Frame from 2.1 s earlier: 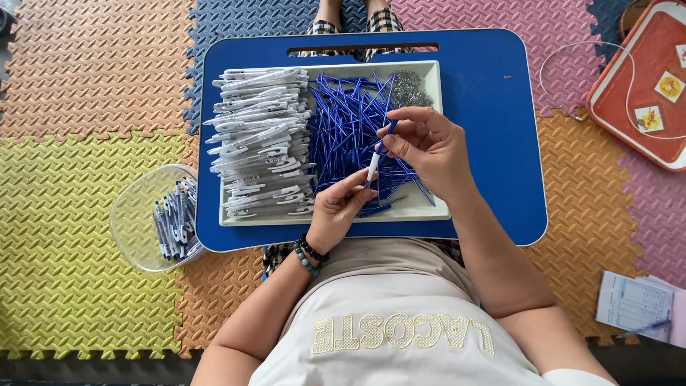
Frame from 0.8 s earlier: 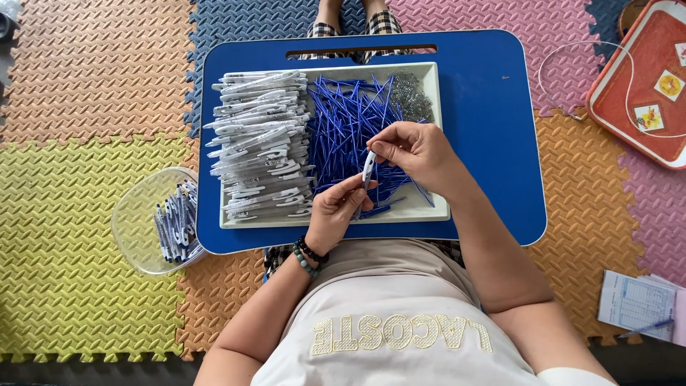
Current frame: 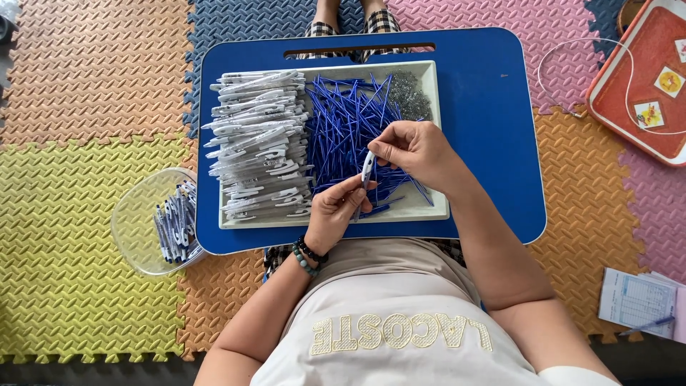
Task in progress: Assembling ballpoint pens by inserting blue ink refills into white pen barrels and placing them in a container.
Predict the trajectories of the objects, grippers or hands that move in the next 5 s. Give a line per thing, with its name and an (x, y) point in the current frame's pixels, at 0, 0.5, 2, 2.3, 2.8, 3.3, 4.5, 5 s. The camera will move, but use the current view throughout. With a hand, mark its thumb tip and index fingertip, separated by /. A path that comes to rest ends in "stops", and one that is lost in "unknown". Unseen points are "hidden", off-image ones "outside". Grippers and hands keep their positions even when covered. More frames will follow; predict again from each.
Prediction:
white pen barrel: (366, 176) (364, 174) (129, 183) (140, 201) hidden hidden hidden hidden
blue pen plunger: (373, 150) (371, 147) (122, 168) hidden hidden hidden hidden hidden
left hand: (361, 192)/(365, 172) (360, 190)/(363, 171) (135, 198)/(128, 193) (142, 214)/(128, 209) (280, 196)/(277, 186) (336, 182)/(344, 165) (340, 180)/(345, 157) (347, 181)/(350, 159)
right hand: (375, 145)/(375, 150) (380, 140)/(373, 138) (428, 138)/(422, 133) (421, 143)/(423, 139) (419, 135)/(420, 127) (377, 148)/(382, 138) (379, 222)/(388, 212) (401, 227)/(398, 220)

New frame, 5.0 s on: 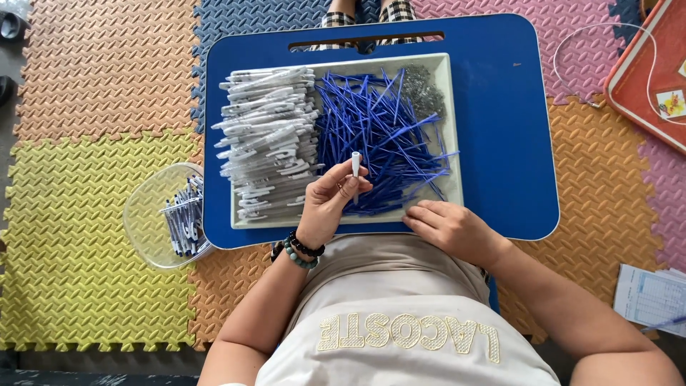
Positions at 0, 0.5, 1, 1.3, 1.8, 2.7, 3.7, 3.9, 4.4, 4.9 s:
white pen barrel: (356, 174) (363, 179) (361, 177) (367, 180) (373, 182) (364, 179) (354, 174) (356, 175) (360, 176) (368, 180)
blue ink refill: hidden (433, 171) (430, 162) (412, 126) (394, 137) hidden hidden hidden hidden hidden
blue pen plunger: hidden hidden hidden hidden hidden hidden hidden hidden (400, 149) (379, 140)
left hand: (353, 180)/(356, 157) (360, 187)/(361, 162) (356, 186)/(362, 166) (361, 187)/(366, 168) (368, 193)/(373, 173) (359, 188)/(364, 168) (349, 181)/(353, 160) (351, 181)/(355, 162) (354, 183)/(360, 165) (361, 189)/(366, 171)
right hand: (409, 226)/(406, 219) (446, 179)/(448, 166) (464, 148)/(468, 150) (439, 99)/(448, 94) (401, 113)/(406, 102) (410, 144)/(413, 139) (406, 124)/(408, 110) (388, 154)/(387, 145) (414, 129)/(418, 135) (388, 123)/(387, 116)

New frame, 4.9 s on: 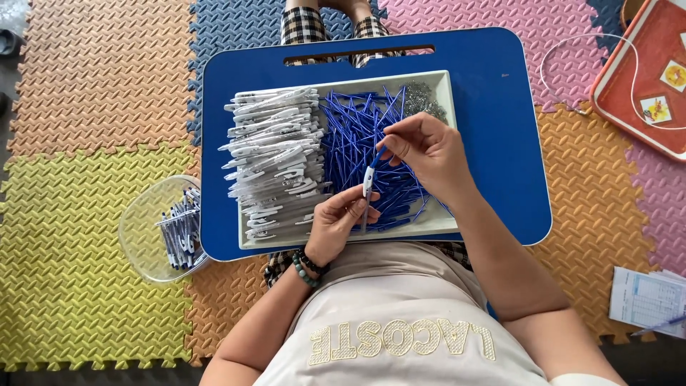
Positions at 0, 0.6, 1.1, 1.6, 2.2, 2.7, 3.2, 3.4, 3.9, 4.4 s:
blue pen plunger: (378, 155) (378, 159) (373, 163) (372, 164) (372, 165) (373, 164) (372, 155) (374, 157) (373, 162) (359, 166)
right hand: (387, 139)/(386, 132) (381, 148)/(375, 143) (374, 158)/(370, 157) (374, 158)/(368, 160) (374, 160)/(367, 162) (375, 160)/(377, 166) (386, 144)/(378, 145) (384, 148)/(377, 149) (382, 159)/(380, 167) (450, 141)/(445, 141)

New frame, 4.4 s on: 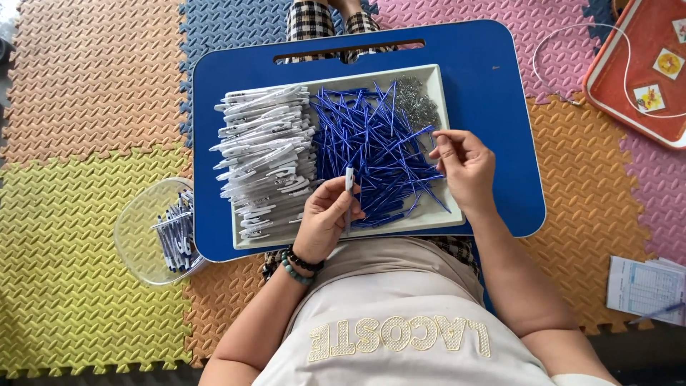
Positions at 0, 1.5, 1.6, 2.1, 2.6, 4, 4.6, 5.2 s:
white pen barrel: hidden hidden hidden (267, 157) (366, 186) (371, 186) (356, 181) (368, 188)
left hand: (345, 192)/(351, 177) (247, 171)/(251, 162) (256, 169)/(261, 160) (260, 165)/(265, 154) (364, 196)/(366, 174) (365, 198)/(367, 178) (358, 193)/(360, 175) (364, 198)/(367, 179)
right hand: (439, 137)/(434, 137) (436, 153)/(434, 147) (435, 152)/(435, 146) (427, 153)/(426, 149) (423, 150)/(429, 151) (385, 169)/(385, 161) (400, 161)/(408, 161) (409, 139)/(428, 115)

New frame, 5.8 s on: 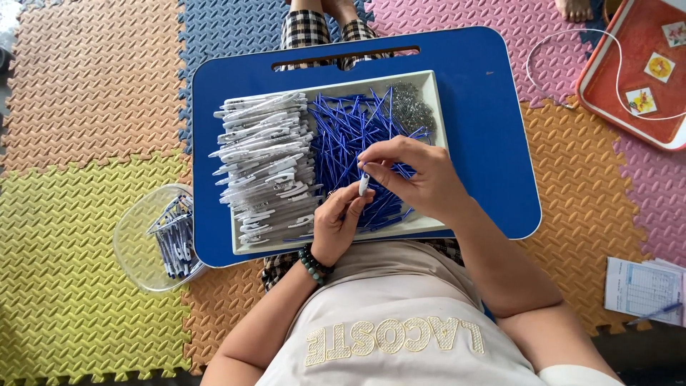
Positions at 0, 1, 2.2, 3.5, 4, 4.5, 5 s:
white pen barrel: (363, 187) (350, 181) (369, 177) stops
right hand: (368, 168)/(364, 158) (360, 173)/(364, 167) (387, 160)/(380, 158) (378, 135)/(370, 133) (375, 146)/(371, 146) (373, 152)/(374, 154) (377, 155)/(370, 154)

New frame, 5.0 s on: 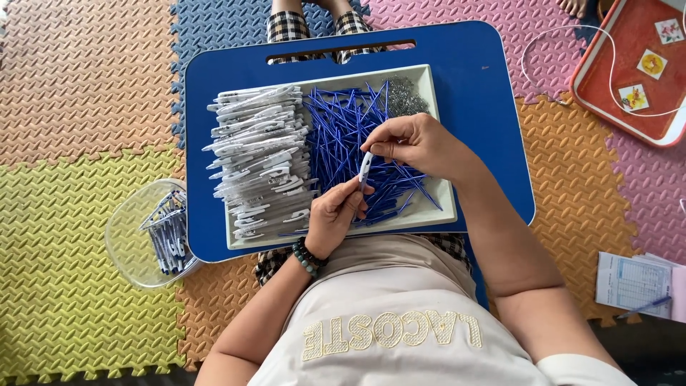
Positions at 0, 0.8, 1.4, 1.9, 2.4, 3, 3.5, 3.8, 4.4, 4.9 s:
white pen barrel: (363, 175) (336, 163) (360, 166) (307, 149) (255, 164) (193, 179) (130, 181) (35, 209) hidden hidden
blue pen plunger: (371, 150) (330, 125) (367, 141) (310, 124) (256, 141) (182, 152) (107, 161) (14, 195) hidden hidden
left hand: (357, 194)/(361, 173) (331, 160)/(345, 144) (353, 176)/(368, 163) (301, 168)/(313, 148) (253, 183)/(266, 164) (190, 194)/(207, 176) (133, 198)/(140, 181) (49, 221)/(39, 207) (201, 179)/(198, 172) (260, 177)/(260, 171)
right hand: (373, 150)/(367, 149) (393, 147)/(388, 138) (381, 145)/(368, 138) (349, 208)/(352, 207) (351, 234)/(350, 239) (343, 232)/(356, 235) (388, 196)/(387, 190) (429, 162)/(430, 156) (423, 159)/(424, 156) (431, 127)/(435, 123)

